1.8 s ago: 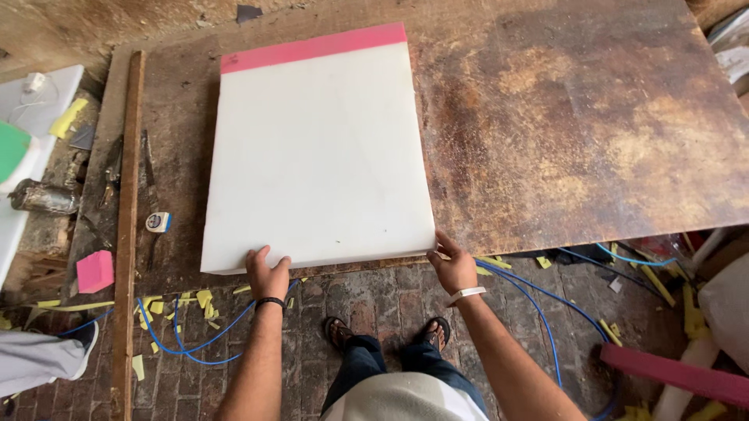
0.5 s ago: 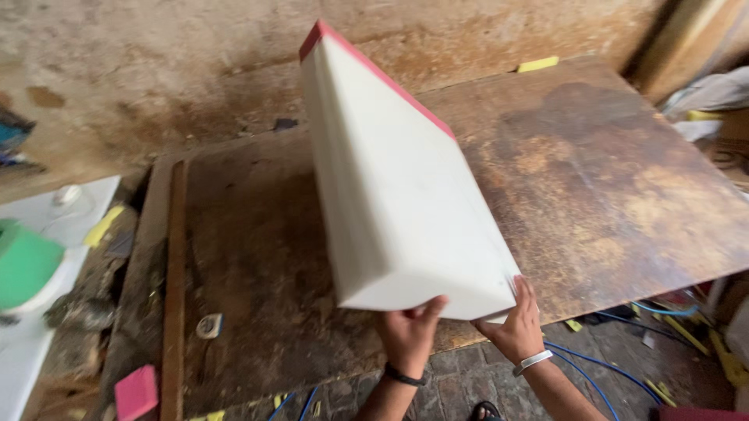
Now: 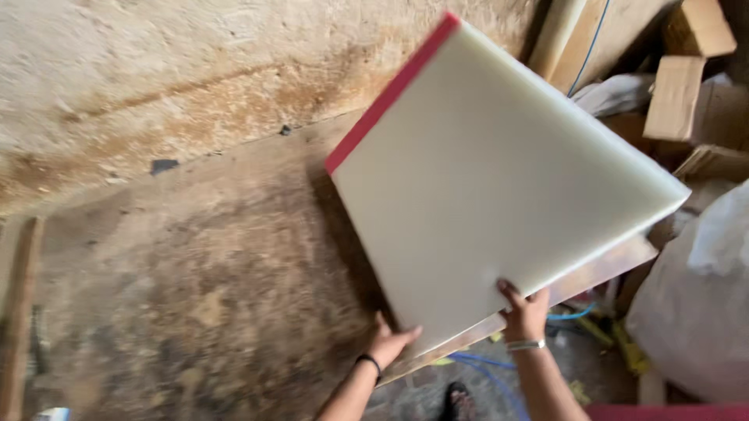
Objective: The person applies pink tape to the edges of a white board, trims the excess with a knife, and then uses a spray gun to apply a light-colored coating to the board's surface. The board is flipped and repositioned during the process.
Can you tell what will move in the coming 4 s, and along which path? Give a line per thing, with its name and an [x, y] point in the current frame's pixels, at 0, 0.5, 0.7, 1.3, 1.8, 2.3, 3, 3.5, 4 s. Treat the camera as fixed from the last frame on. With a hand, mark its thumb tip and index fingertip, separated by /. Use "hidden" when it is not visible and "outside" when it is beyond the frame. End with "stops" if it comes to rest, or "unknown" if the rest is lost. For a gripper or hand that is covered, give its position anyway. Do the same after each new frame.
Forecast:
white foam block with pink edge: [491, 187] [558, 196] [556, 200] [467, 247] stops
left hand: [424, 330]/[391, 307] [514, 315]/[489, 298] [506, 314]/[491, 303] [403, 309]/[367, 293] [348, 397]/[272, 397] outside outside outside outside
right hand: [500, 283]/[523, 271] [590, 265]/[581, 265] [594, 275]/[624, 274] [390, 287]/[378, 297] [278, 366]/[288, 380] outside outside outside outside

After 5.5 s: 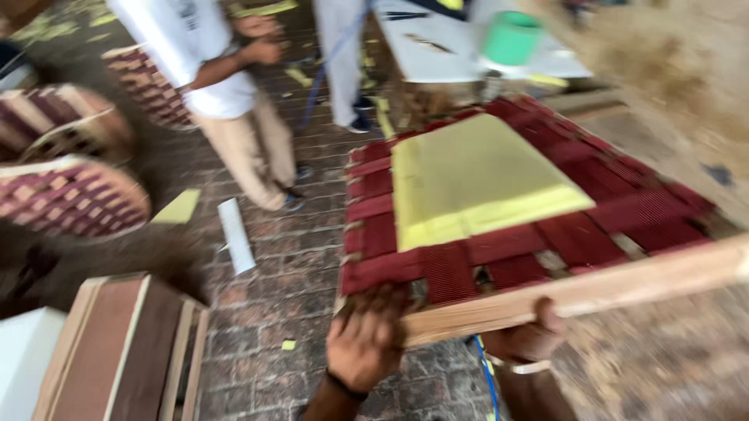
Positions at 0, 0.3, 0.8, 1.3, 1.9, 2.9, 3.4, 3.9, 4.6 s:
wooden seat frame with red webbing and yellow pad: [503, 210] [662, 304] [637, 290] [642, 288] [664, 283] [641, 256] stops
metal spray gun with cup: [489, 88] [489, 88] [489, 88] [489, 88] [489, 88] [550, 54] [563, 1] [538, 10] [617, 40]
blue air hose: [486, 374] [486, 374] [486, 374] [486, 374] [486, 374] [486, 374] [486, 374] [486, 374] [451, 196]
left hand: [396, 324]/[394, 292] [518, 318]/[548, 296] [487, 249]/[522, 238] [495, 249]/[529, 224] [509, 210]/[511, 199] [540, 114]/[527, 90] [559, 52]/[547, 18] [548, 42]/outside [402, 209]/[396, 212]
right hand: [547, 308]/[521, 289] outside/[650, 395] [573, 343]/[549, 326] [566, 285]/[549, 275] [585, 214]/[582, 213] [505, 182]/[510, 183] [503, 157]/[507, 162] [480, 101]/[512, 96] [582, 155]/[590, 153]

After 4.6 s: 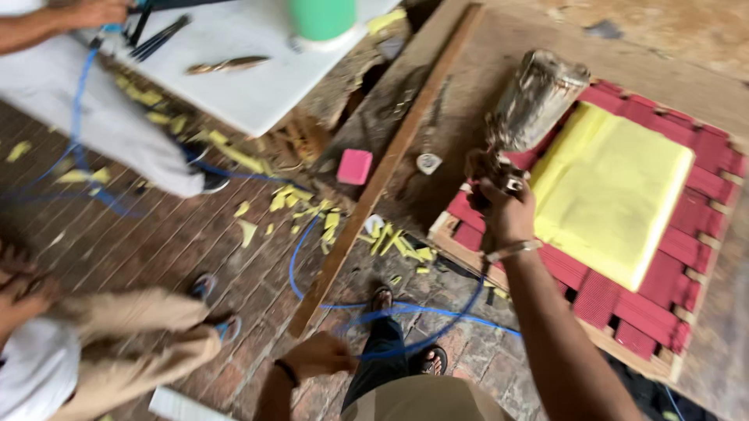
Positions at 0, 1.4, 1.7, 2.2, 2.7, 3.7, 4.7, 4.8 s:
metal spray gun with cup: [521, 129] [650, 67] [706, 28] outside outside outside outside outside
blue air hose: [404, 345] [484, 301] [494, 277] [518, 278] [527, 295] [562, 329] [574, 356] [576, 366]
left hand: [350, 366]/[345, 368] [442, 254]/[433, 249] [465, 247]/[450, 245] [497, 253]/[480, 251] [512, 266]/[495, 265] [561, 305]/[539, 299] [588, 328]/[568, 319] [589, 333]/[569, 324]
right hand: [485, 181]/[489, 170] [598, 146]/[607, 138] [629, 115]/[636, 115] [688, 107]/[688, 109] [732, 139]/[733, 142] outside outside outside

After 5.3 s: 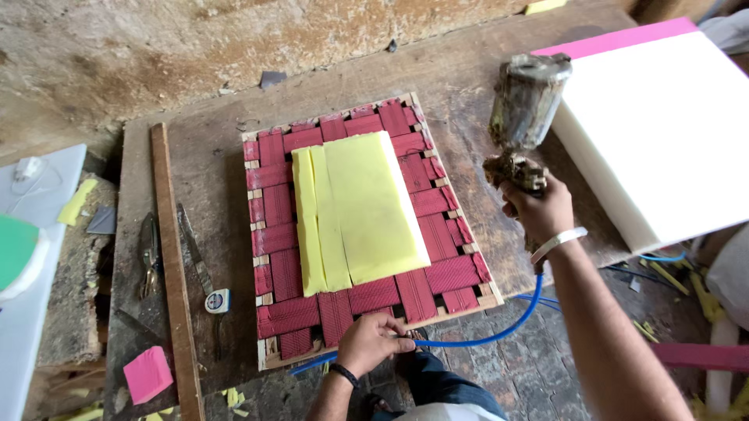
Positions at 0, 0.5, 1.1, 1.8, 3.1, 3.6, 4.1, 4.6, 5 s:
metal spray gun with cup: [524, 131] [574, 203] [609, 277] [612, 312] [335, 279] [338, 250] [337, 207] [328, 272] [352, 253]
blue air hose: [462, 344] [458, 414] outside outside outside outside outside outside outside
left hand: [413, 344]/[401, 337] [404, 405]/[393, 387] outside outside outside outside outside outside outside
right hand: [505, 187]/[516, 163] [538, 259]/[553, 236] [583, 342]/[586, 319] [595, 380]/[589, 355] [352, 347]/[357, 330] [347, 317]/[348, 285] [339, 277]/[346, 241] [345, 336]/[348, 325] [360, 320]/[368, 279]

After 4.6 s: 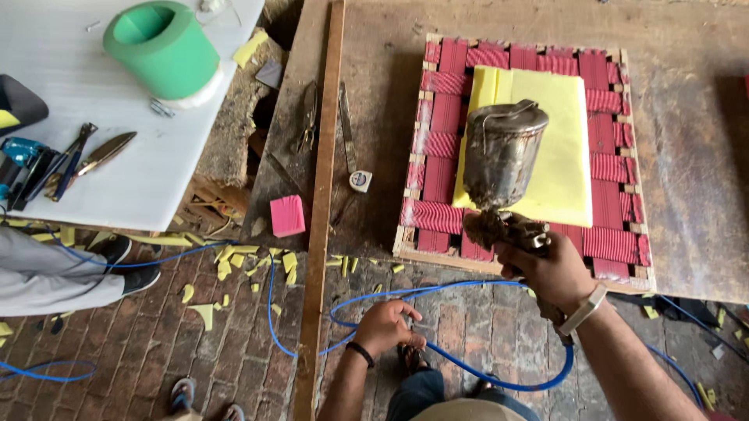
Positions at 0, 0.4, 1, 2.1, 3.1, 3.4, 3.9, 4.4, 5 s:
metal spray gun with cup: [503, 185] [545, 173] [591, 85] [632, 246] outside outside outside [717, 27] outside
blue air hose: [468, 368] [474, 357] [472, 317] [510, 404] [551, 376] [587, 334] [587, 275] [582, 264] [618, 309]
left hand: [424, 345]/[415, 322] [432, 342]/[422, 322] [423, 326]/[413, 323] [466, 360]/[460, 335] [505, 344]/[495, 320] [538, 319]/[522, 305] [541, 286]/[530, 283] [542, 277]/[528, 273] [569, 299]/[554, 285]
right hand: [500, 246]/[497, 241] [528, 236]/[543, 205] [545, 151]/[570, 125] [597, 310]/[612, 280] [711, 285]/[730, 260] [743, 203]/outside [703, 103]/[703, 104] [681, 90]/[676, 88] [737, 169]/[737, 157]

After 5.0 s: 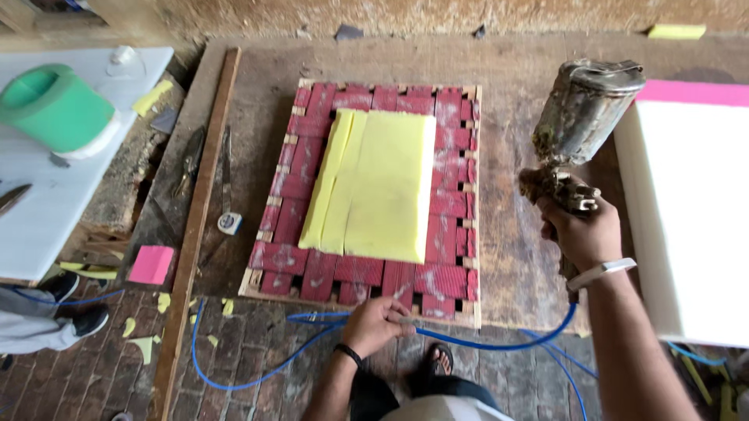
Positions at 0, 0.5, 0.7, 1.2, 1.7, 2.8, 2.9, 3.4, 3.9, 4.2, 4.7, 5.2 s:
metal spray gun with cup: [576, 140] [518, 259] [504, 246] [423, 180] [394, 61] [434, 209] [408, 199] [405, 146] [491, 143] [490, 153] [550, 137] outside
blue air hose: [462, 343] [431, 395] [435, 411] [404, 375] [394, 305] [399, 382] [391, 380] [386, 353] [411, 350] [430, 353] [463, 353] [539, 397]
left hand: [415, 333]/[407, 318] [409, 379]/[409, 353] [396, 380]/[395, 354] [355, 360]/[351, 342] [351, 326]/[348, 320] [351, 355]/[351, 338] [340, 355]/[341, 339] [338, 349]/[339, 335] [362, 339]/[360, 325] [381, 341]/[379, 325] [414, 354]/[407, 339] [476, 386]/[470, 364]
right hand: [545, 203]/[550, 190] [509, 325]/[511, 307] [490, 315]/[500, 281] [419, 251]/[431, 216] [391, 130]/[401, 125] [428, 270]/[433, 265] [407, 263]/[411, 253] [404, 213]/[420, 207] [470, 212]/[486, 199] [476, 228]/[484, 221] [528, 210]/[533, 187] [702, 268]/[702, 257]

